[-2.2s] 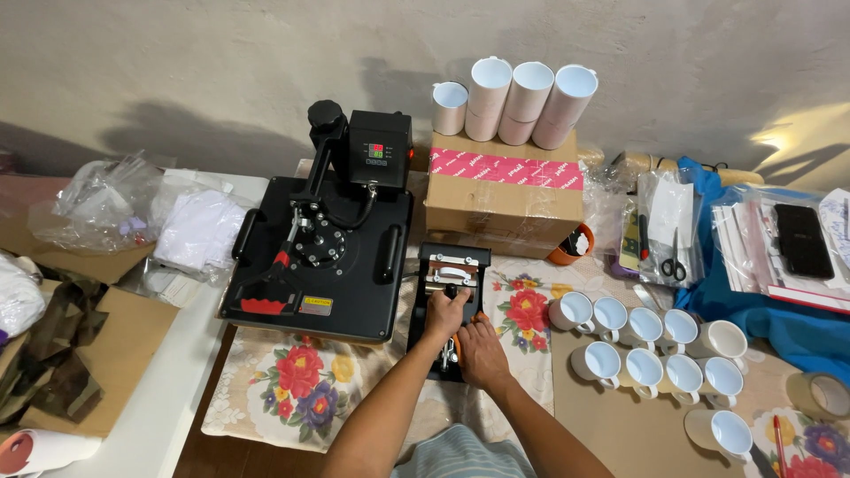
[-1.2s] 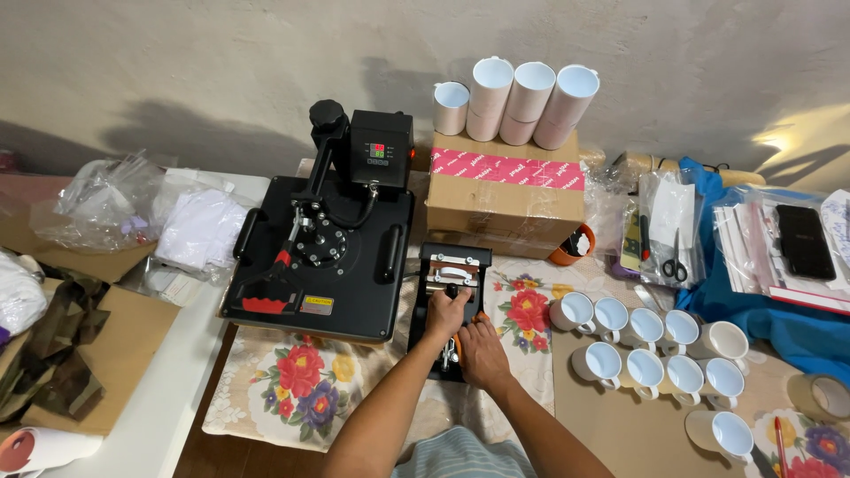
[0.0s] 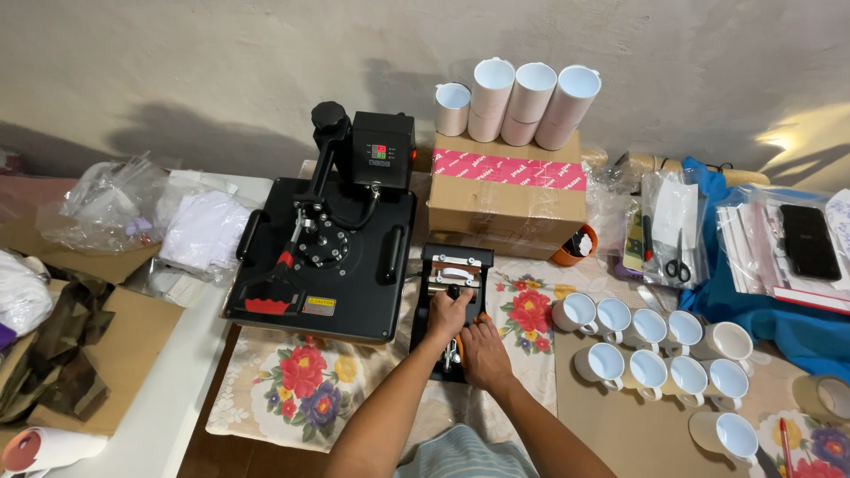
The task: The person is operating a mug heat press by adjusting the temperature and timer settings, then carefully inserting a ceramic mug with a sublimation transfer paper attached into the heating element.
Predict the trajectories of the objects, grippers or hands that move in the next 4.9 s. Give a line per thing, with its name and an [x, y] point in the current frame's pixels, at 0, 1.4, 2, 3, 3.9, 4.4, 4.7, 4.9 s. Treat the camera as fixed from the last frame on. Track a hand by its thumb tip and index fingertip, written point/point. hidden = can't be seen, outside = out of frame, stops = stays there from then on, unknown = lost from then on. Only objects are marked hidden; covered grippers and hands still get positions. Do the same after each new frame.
left hand: [466, 292]/[460, 313] [465, 280]/[460, 305] stops

